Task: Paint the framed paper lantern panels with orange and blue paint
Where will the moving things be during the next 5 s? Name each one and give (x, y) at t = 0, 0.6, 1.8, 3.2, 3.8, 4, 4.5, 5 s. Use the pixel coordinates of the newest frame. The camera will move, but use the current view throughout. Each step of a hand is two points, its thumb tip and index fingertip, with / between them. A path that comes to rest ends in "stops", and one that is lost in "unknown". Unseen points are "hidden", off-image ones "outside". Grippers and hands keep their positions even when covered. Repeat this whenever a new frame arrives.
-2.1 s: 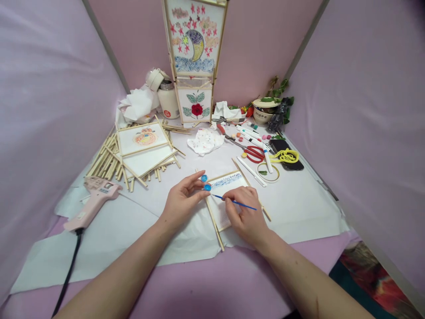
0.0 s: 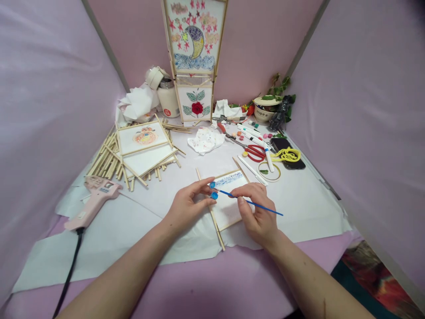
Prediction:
thin blue paintbrush: (248, 202) (233, 205) (236, 201) (246, 204) (244, 203) (244, 203) (248, 196) (253, 190)
small blue paint pot with flip lid: (214, 191) (200, 178) (202, 179) (207, 184) (212, 190) (213, 190) (214, 191) (204, 181)
left hand: (215, 200)/(215, 179) (206, 186)/(199, 167) (207, 187)/(200, 168) (211, 193)/(207, 172) (214, 199)/(213, 178) (214, 199)/(215, 178) (214, 199)/(216, 179) (210, 190)/(204, 170)
right hand: (242, 198)/(233, 198) (228, 202)/(223, 204) (231, 197)/(227, 199) (241, 201)/(233, 198) (238, 200)/(231, 198) (238, 200)/(231, 198) (242, 194)/(234, 195) (246, 188)/(240, 190)

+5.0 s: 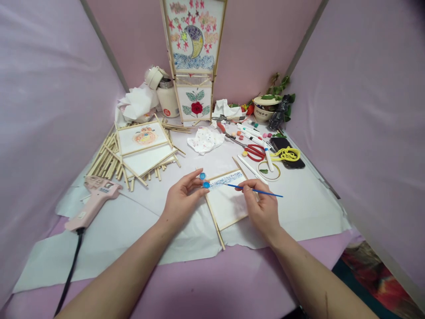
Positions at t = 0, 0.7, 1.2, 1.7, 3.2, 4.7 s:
thin blue paintbrush: (253, 190) (234, 201) (242, 196) (247, 193) (262, 184) (262, 196)
small blue paint pot with flip lid: (205, 181) (204, 180) (204, 180) (204, 181) (212, 188) (212, 190)
left hand: (210, 190)/(204, 170) (209, 188)/(202, 169) (210, 188)/(203, 169) (210, 189)/(203, 170) (215, 199)/(213, 178) (213, 198)/(212, 178)
right hand: (246, 187)/(240, 190) (229, 198)/(224, 201) (238, 193)/(233, 195) (241, 190)/(237, 192) (253, 187)/(248, 185) (247, 193)/(240, 190)

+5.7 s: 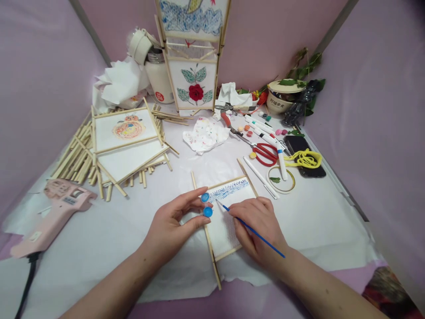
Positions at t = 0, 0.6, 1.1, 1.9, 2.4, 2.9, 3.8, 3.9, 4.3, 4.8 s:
thin blue paintbrush: (250, 229) (255, 228) (257, 227) (284, 259) (271, 260) (286, 229) (262, 219) (265, 216) (269, 211) (271, 209)
right hand: (238, 219)/(230, 217) (241, 217)/(233, 216) (244, 215)/(237, 214) (257, 235)/(246, 235) (247, 238)/(237, 237) (262, 218)/(255, 215) (251, 209)/(246, 211) (252, 208)/(247, 209) (257, 203)/(252, 204) (260, 202)/(254, 203)

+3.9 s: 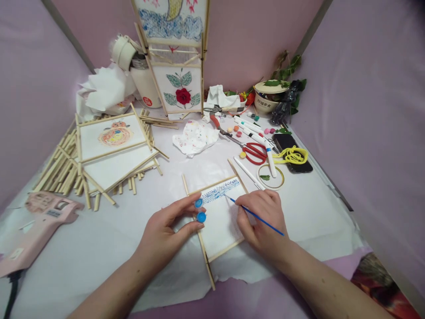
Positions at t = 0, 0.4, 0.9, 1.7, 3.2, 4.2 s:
thin blue paintbrush: (254, 214) (258, 209) (259, 206) (264, 257) (270, 215) (265, 214)
right hand: (241, 207)/(237, 208) (246, 202)/(242, 203) (249, 201)/(243, 202) (241, 238)/(228, 241) (260, 208)/(253, 205) (255, 208)/(249, 206)

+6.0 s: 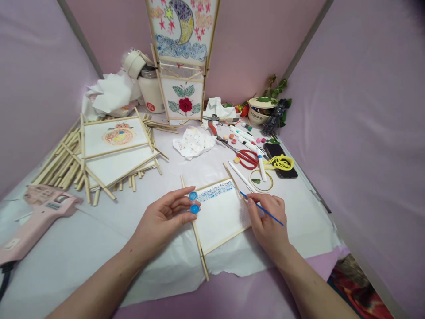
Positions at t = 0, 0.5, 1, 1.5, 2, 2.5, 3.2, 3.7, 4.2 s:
thin blue paintbrush: (259, 206) (260, 208) (260, 206) (260, 208) (258, 210) (249, 215) (248, 214) (248, 219) (254, 215)
right hand: (251, 202)/(247, 200) (252, 202)/(247, 202) (252, 202)/(248, 201) (252, 203)/(246, 204) (249, 205)/(243, 205) (242, 209)/(237, 208) (243, 210)/(238, 209) (241, 213)/(235, 212) (247, 209)/(240, 208)

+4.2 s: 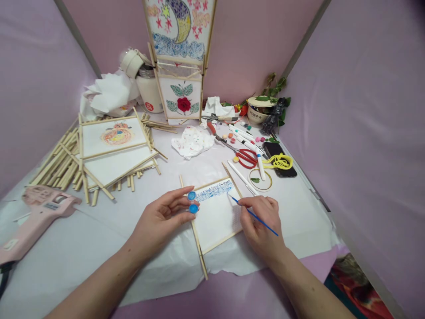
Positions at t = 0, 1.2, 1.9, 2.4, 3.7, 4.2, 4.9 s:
thin blue paintbrush: (253, 214) (256, 208) (258, 211) (252, 218) (249, 248) (260, 211) (260, 209)
small blue paint pot with flip lid: (193, 203) (193, 202) (193, 203) (193, 203) (199, 211) stops
left hand: (196, 213)/(194, 190) (196, 213)/(194, 190) (196, 213)/(194, 190) (196, 214)/(194, 190) (200, 222)/(201, 198) stops
right hand: (246, 208)/(239, 207) (251, 204)/(246, 203) (250, 206)/(245, 205) (245, 213)/(238, 211) (238, 238)/(228, 237) (252, 205)/(248, 204) (253, 205)/(248, 203)

